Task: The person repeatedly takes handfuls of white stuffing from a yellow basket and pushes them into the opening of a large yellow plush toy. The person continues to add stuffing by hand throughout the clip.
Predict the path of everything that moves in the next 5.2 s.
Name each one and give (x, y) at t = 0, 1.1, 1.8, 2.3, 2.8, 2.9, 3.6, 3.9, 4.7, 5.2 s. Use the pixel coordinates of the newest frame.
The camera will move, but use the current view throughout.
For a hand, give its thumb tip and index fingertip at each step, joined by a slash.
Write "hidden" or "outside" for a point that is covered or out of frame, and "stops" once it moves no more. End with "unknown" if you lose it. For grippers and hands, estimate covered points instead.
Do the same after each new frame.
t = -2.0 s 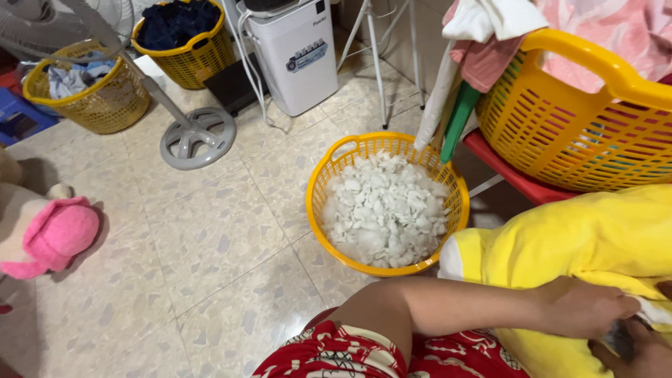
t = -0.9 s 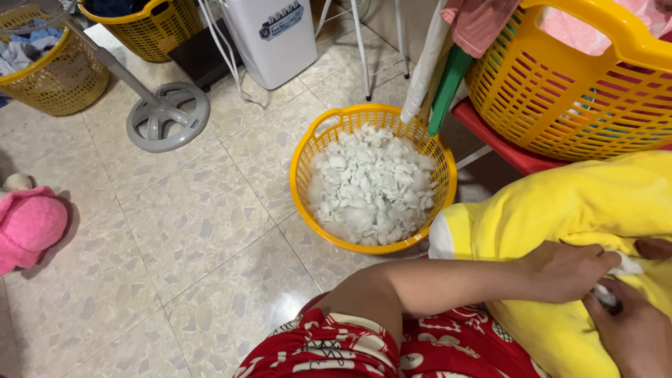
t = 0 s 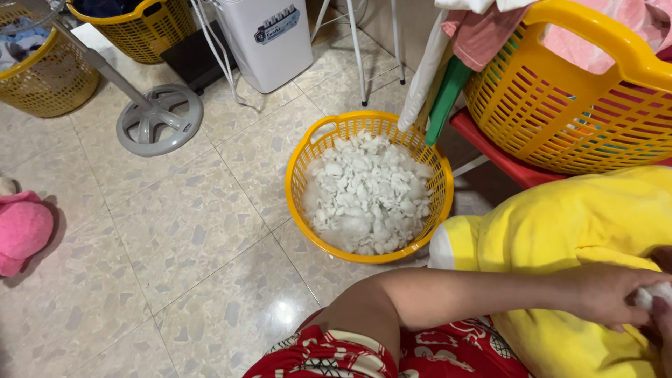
large yellow plush toy: (588, 247) outside (590, 241) (559, 231) (559, 231) (559, 231) (559, 231) (619, 247) outside outside
clump of white stuffing: (653, 296) (664, 282) (621, 283) (608, 228) (399, 173) hidden hidden hidden hidden hidden
clump of white stuffing: hidden hidden hidden hidden hidden hidden hidden hidden (633, 269) (647, 279)
left hand: (649, 323)/outside (661, 293)/outside (617, 295)/(625, 273) (591, 235)/(606, 212) (391, 171)/(381, 159) (386, 175)/(369, 161) (484, 207)/(491, 192) outside (616, 277)/(629, 241) (633, 283)/(652, 266)
right hand: (619, 306)/(636, 294) outside (616, 286)/(623, 280) (589, 243)/(604, 223) (407, 176)/(409, 148) (407, 181)/(408, 151) (591, 278)/(595, 251) (626, 318)/(642, 294) (614, 297)/(645, 257) (640, 293)/(658, 275)

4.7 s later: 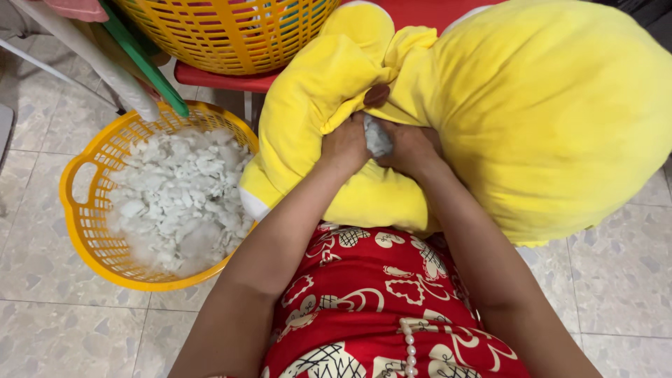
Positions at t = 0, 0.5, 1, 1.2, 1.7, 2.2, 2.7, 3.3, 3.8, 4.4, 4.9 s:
large yellow plush toy: (478, 126) (476, 127) (478, 130) (479, 129) (472, 131) (405, 112) (405, 112) (405, 112) (476, 136) (486, 124) (481, 126)
clump of white stuffing: (376, 136) (378, 141) (387, 141) (386, 139) (372, 131) (229, 99) (146, 142) hidden hidden hidden hidden
left hand: (370, 151)/(360, 118) (371, 151)/(372, 131) (382, 142)/(379, 131) (384, 141)/(379, 127) (370, 122)/(373, 109) (222, 92)/(221, 75) (132, 152)/(132, 145) (166, 183)/(158, 167) (381, 150)/(390, 135) (375, 160)/(376, 131) (375, 162)/(373, 128)
right hand: (381, 164)/(377, 121) (384, 152)/(384, 132) (396, 144)/(398, 132) (394, 152)/(394, 122) (383, 155)/(384, 141) (330, 146)/(320, 90) (163, 140)/(164, 134) (218, 134)/(206, 127) (402, 140)/(402, 133) (399, 151)/(401, 134) (398, 150)/(397, 140)

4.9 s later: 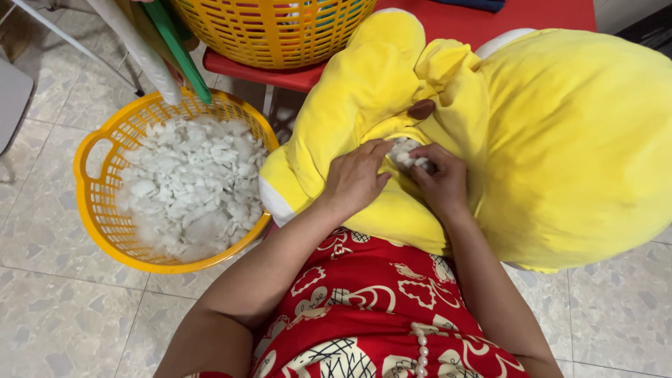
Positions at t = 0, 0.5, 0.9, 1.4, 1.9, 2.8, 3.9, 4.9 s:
large yellow plush toy: (494, 145) (492, 147) (491, 148) (493, 150) (498, 151) (495, 148) (416, 144) (499, 158)
clump of white stuffing: hidden hidden hidden hidden hidden hidden (380, 154) (405, 162)
left hand: (390, 177)/(390, 143) (395, 175)/(396, 140) (402, 176)/(401, 136) (399, 159)/(403, 146) (395, 162)/(399, 142) (388, 155)/(398, 146) (226, 159)/(204, 138) (404, 175)/(400, 144)
right hand: (412, 167)/(413, 157) (410, 164)/(415, 139) (411, 168)/(412, 143) (410, 161)/(415, 153) (414, 161)/(418, 153) (407, 167)/(411, 149) (237, 159)/(217, 146) (416, 161)/(415, 148)

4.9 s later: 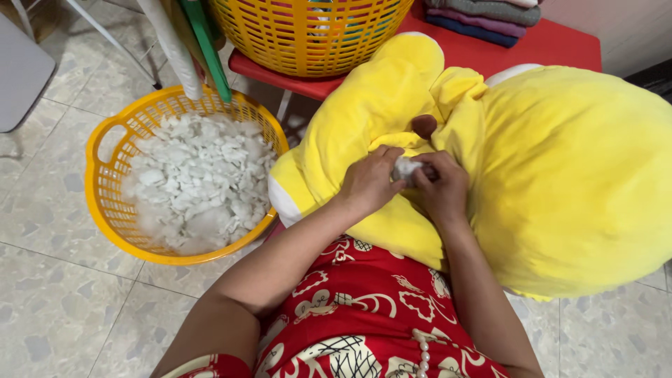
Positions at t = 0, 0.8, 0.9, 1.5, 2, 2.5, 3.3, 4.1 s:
clump of white stuffing: (406, 169) (417, 163) (414, 161) (424, 165) (474, 148) (424, 148) (401, 164) (363, 136)
left hand: (403, 182)/(402, 152) (391, 164)/(394, 149) (394, 164)/(397, 143) (401, 162)/(400, 151) (383, 140)/(385, 116) (410, 165)/(410, 117) (398, 151)/(402, 136) (367, 136)/(372, 130)
right hand: (415, 170)/(416, 157) (455, 153)/(453, 148) (445, 160)/(447, 147) (439, 161)/(441, 158) (509, 154)/(511, 140) (421, 152)/(428, 125) (399, 167)/(410, 140) (416, 170)/(418, 165)

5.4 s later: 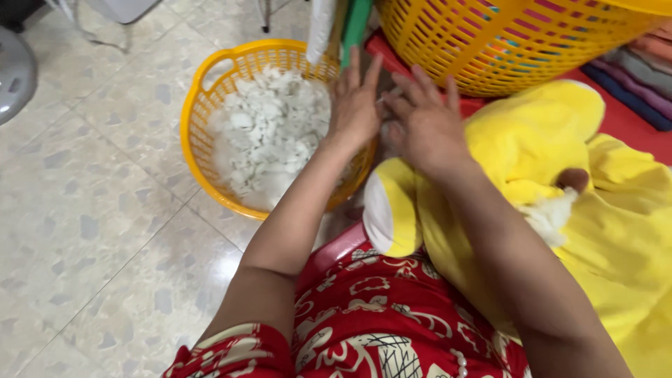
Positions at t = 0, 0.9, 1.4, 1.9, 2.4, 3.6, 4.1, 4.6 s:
large yellow plush toy: (572, 210) outside outside outside (629, 233) outside outside outside
clump of white stuffing: (549, 215) (585, 213) (575, 216) (565, 169) hidden hidden hidden hidden
clump of white stuffing: hidden hidden hidden (556, 209) (556, 209) (556, 224) (547, 222) (550, 218)
left hand: (387, 96)/(380, 48) (565, 211)/(578, 205) (569, 215)/(561, 210) (560, 178)/(554, 180) (375, 107)/(388, 85) (557, 234)/(585, 204) (554, 230)/(562, 210) (553, 226)/(579, 198)
right hand: (396, 130)/(391, 98) (566, 234)/(576, 217) (558, 231)/(565, 218) (559, 223)/(609, 199) (400, 136)/(404, 78) (562, 241)/(623, 210) (566, 230)/(578, 218) (571, 237)/(600, 202)

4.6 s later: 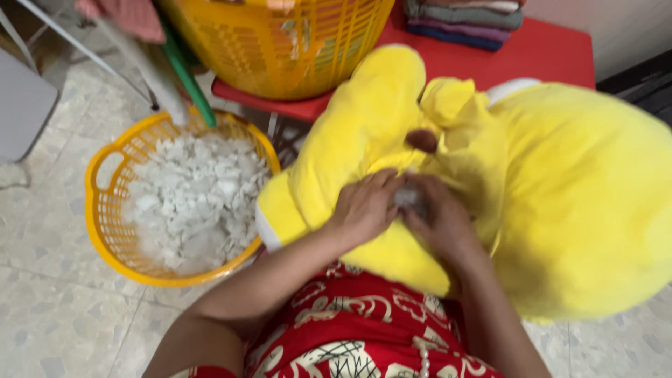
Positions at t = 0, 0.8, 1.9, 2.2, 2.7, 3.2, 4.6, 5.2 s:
large yellow plush toy: (494, 194) (457, 166) (452, 190) (453, 187) (459, 195) (459, 195) (459, 195) (405, 175)
clump of white stuffing: (408, 197) (380, 200) (383, 189) (367, 187) (371, 194) (382, 180) hidden hidden
left hand: (395, 207)/(401, 177) (373, 197)/(369, 171) (361, 183)/(360, 180) (361, 184)/(360, 178) (363, 193)/(365, 176) (355, 178)/(360, 163) (323, 161)/(321, 137) (383, 193)/(387, 154)
right hand: (404, 212)/(410, 176) (375, 197)/(382, 161) (400, 204)/(403, 177) (376, 205)/(383, 172) (374, 206)/(383, 179) (402, 183)/(408, 172) (338, 140)/(334, 113) (385, 200)/(391, 183)

